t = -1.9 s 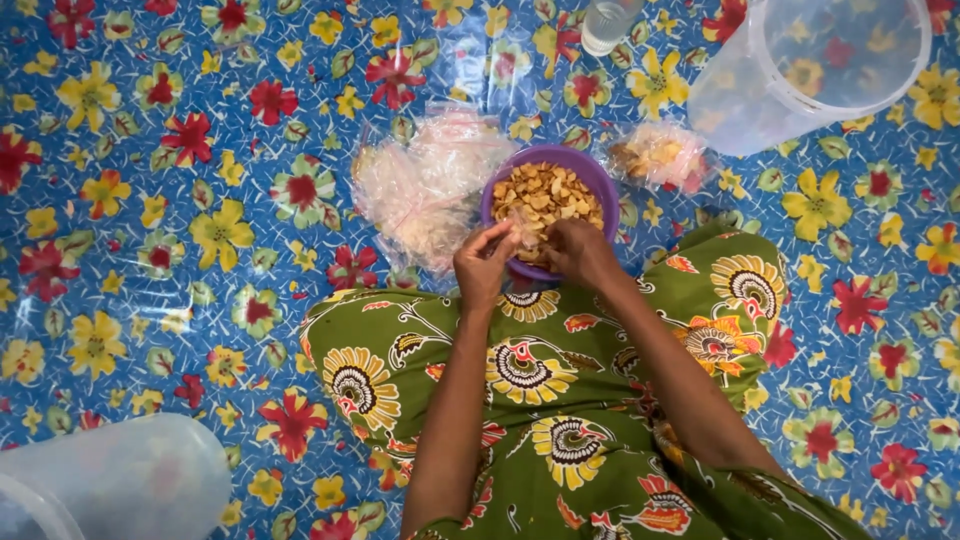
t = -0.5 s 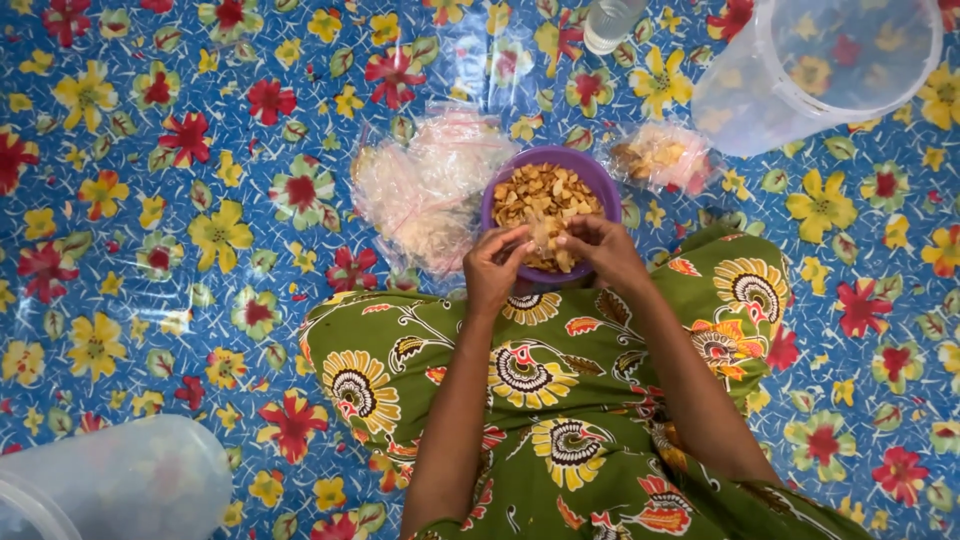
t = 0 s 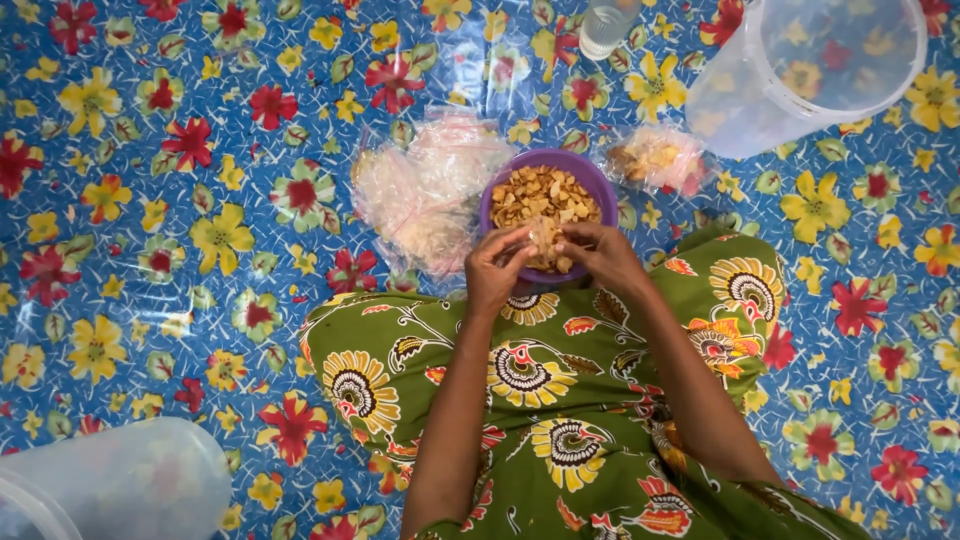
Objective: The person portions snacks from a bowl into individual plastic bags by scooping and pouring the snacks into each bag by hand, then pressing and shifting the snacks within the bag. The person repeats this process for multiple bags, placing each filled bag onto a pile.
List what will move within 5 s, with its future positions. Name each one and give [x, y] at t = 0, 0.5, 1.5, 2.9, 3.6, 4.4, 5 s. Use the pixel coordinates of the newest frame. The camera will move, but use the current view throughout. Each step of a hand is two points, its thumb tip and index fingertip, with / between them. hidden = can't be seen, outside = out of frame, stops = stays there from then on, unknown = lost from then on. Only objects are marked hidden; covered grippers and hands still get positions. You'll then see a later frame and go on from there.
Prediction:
small clear plastic snack bag: [545, 241] [542, 239] [541, 237] [535, 232] [522, 230] [532, 242] [538, 249]
left hand: [533, 248]/[524, 227] [537, 251]/[527, 228] [540, 246]/[525, 220] [524, 242]/[504, 212] [528, 241]/[493, 202] [521, 235]/[508, 216] [526, 240]/[520, 234]
right hand: [554, 255]/[559, 230] [553, 245]/[554, 229] [554, 244]/[550, 221] [560, 239]/[560, 221] [546, 236]/[548, 222] [550, 237]/[544, 223] [554, 237]/[549, 237]

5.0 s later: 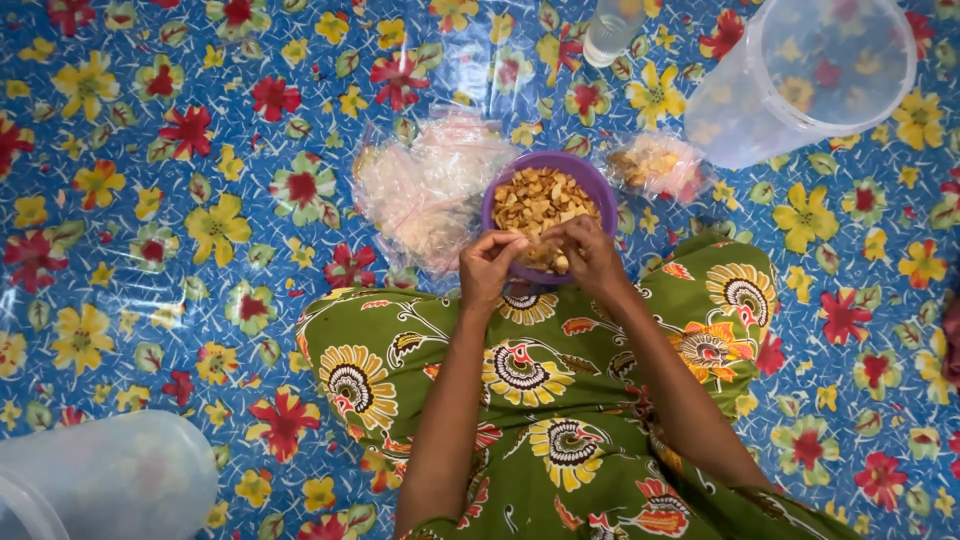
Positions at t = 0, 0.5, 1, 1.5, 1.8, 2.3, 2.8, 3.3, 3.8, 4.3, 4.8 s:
small clear plastic snack bag: [540, 252] [540, 254] [537, 251] [537, 254] [541, 255] [540, 248] [551, 235] [549, 237] [544, 230] [653, 158] [655, 162]
left hand: [529, 242]/[523, 236] [527, 245]/[523, 242] [525, 244]/[522, 243] [531, 246]/[528, 244] [530, 246]/[526, 245] [527, 238]/[524, 229] [544, 259]/[528, 222] [523, 237]/[530, 237] [497, 227]/[508, 223] [501, 226]/[505, 218] [506, 228]/[509, 231]
right hand: [556, 240]/[551, 240] [549, 249]/[548, 238] [543, 259]/[547, 240] [548, 252]/[547, 245] [551, 250]/[551, 244] [551, 243]/[552, 240] [575, 229]/[573, 222] [568, 236]/[568, 232] [573, 225]/[572, 221] [673, 181]/[686, 163] [665, 205]/[678, 196]

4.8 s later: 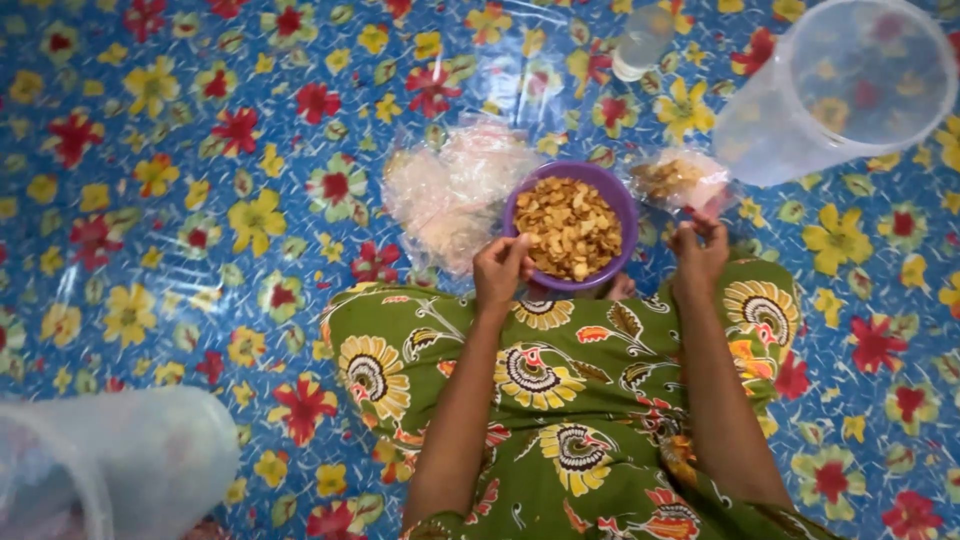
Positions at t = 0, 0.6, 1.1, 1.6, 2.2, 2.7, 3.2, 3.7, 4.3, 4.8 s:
small clear plastic snack bag: hidden hidden hidden [417, 199] [428, 190] [556, 237] [583, 234] [577, 241] stops
left hand: [523, 240]/[527, 244] [446, 233]/[429, 215] [447, 224]/[428, 211] [457, 228]/[431, 206] [444, 209]/[440, 205] [571, 254]/[559, 251] [565, 244]/[555, 238] [542, 232]/[542, 232] [552, 236]/[551, 237] [563, 240]/[552, 231]
right hand: [686, 222]/[700, 213] [671, 225]/[679, 218] [671, 227]/[676, 221] [658, 233]/[663, 226] [646, 235]/[648, 224] [597, 257]/[595, 240] [599, 246]/[600, 246] [599, 246]/[603, 247] [598, 254]/[601, 252] [594, 263]/[594, 261]

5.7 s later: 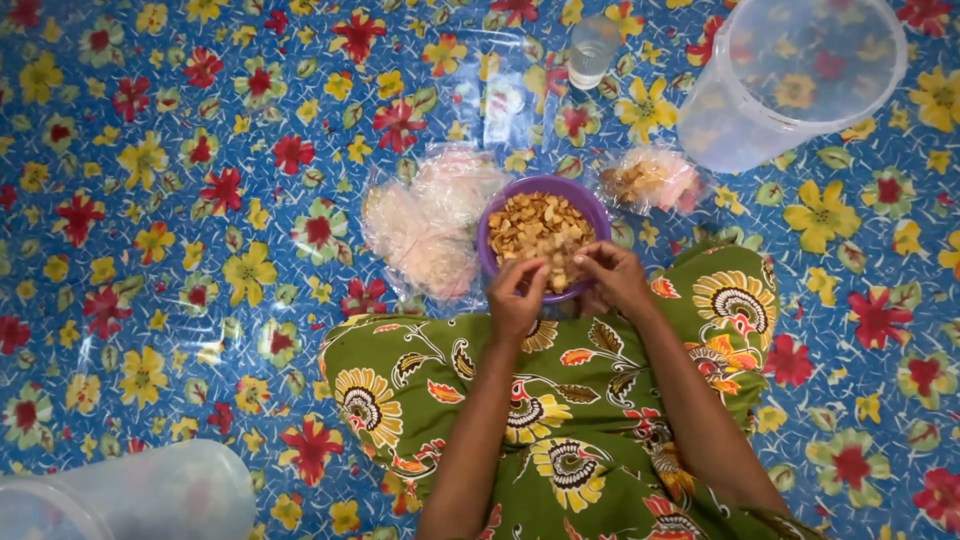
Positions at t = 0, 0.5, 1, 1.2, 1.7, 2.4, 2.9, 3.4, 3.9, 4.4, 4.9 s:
small clear plastic snack bag: [558, 261] [556, 268] [553, 268] [551, 270] [550, 269] [551, 263] [549, 263] [494, 255] [496, 253] stops
left hand: [548, 267]/[544, 260] [559, 274]/[555, 268] [549, 271]/[546, 268] [548, 270]/[545, 271] [551, 272]/[548, 266] [559, 282]/[547, 256] [543, 270]/[538, 260] [482, 257]/[476, 250] stops
right hand: [581, 260]/[583, 251] [561, 283]/[563, 278] [570, 271]/[571, 267] [567, 270]/[570, 265] [574, 271]/[563, 273] [573, 273]/[565, 272] [571, 268]/[564, 254] [552, 262]/[547, 245] [543, 256]/[539, 239] [531, 261]/[524, 241] [530, 275]/[526, 266]

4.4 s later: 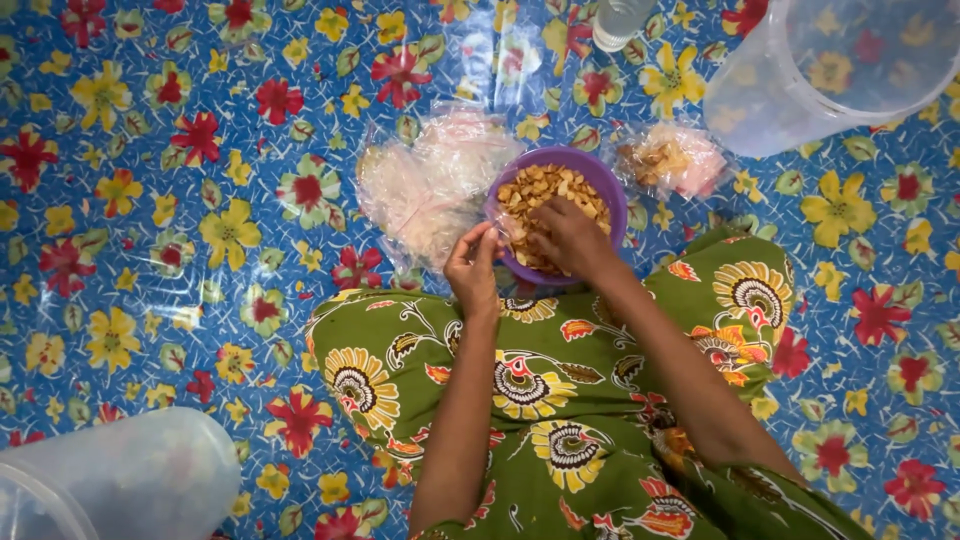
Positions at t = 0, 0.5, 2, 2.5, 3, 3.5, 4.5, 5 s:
small clear plastic snack bag: [509, 229] [510, 232] [553, 241] [554, 239] [557, 239] [557, 243] [557, 245] [551, 241]
left hand: [492, 231]/[483, 225] [494, 234]/[486, 226] [538, 250]/[534, 239] [540, 248]/[538, 237] [543, 248]/[541, 237] [544, 252]/[542, 241] [546, 254]/[541, 241] [543, 246]/[536, 234]
right hand: [537, 239]/[531, 217] [533, 253]/[530, 243] [572, 235]/[583, 217] [581, 236]/[579, 213] [588, 225]/[580, 209] [577, 238]/[579, 215] [576, 250]/[573, 231] [562, 251]/[565, 233]

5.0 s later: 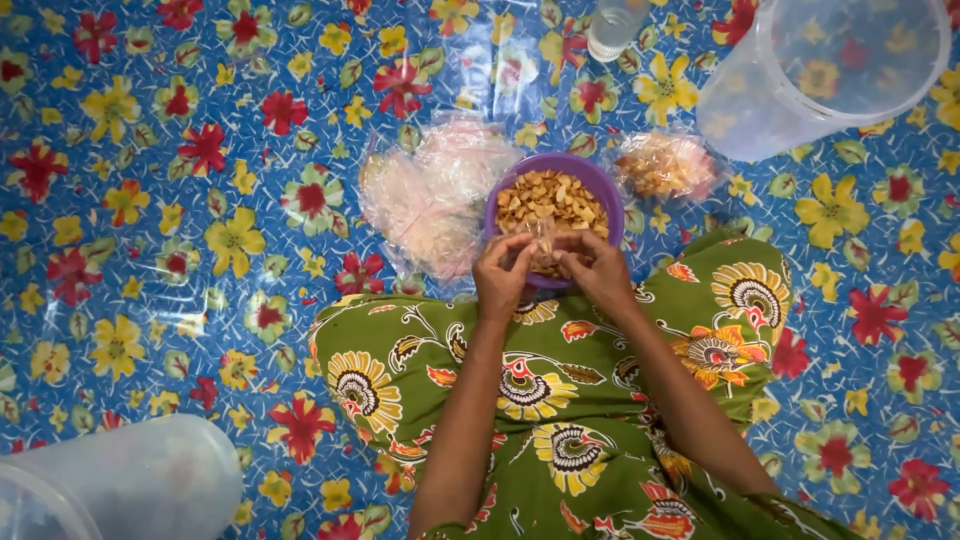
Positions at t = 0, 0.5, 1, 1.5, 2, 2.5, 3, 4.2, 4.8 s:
left hand: [537, 250]/[530, 239] [545, 254]/[538, 241] [541, 260]/[538, 248] [542, 261]/[540, 251] [551, 265]/[545, 243] [553, 264]/[547, 245] [545, 257]/[544, 252] [530, 257]/[530, 252] [525, 244]/[522, 239]
right hand: [556, 255]/[558, 237] [577, 250]/[561, 242] [570, 261]/[562, 249] [578, 257]/[569, 248] [571, 270]/[564, 258] [572, 264]/[566, 250] [562, 263]/[560, 251] [580, 254]/[575, 241] [576, 250]/[581, 222]

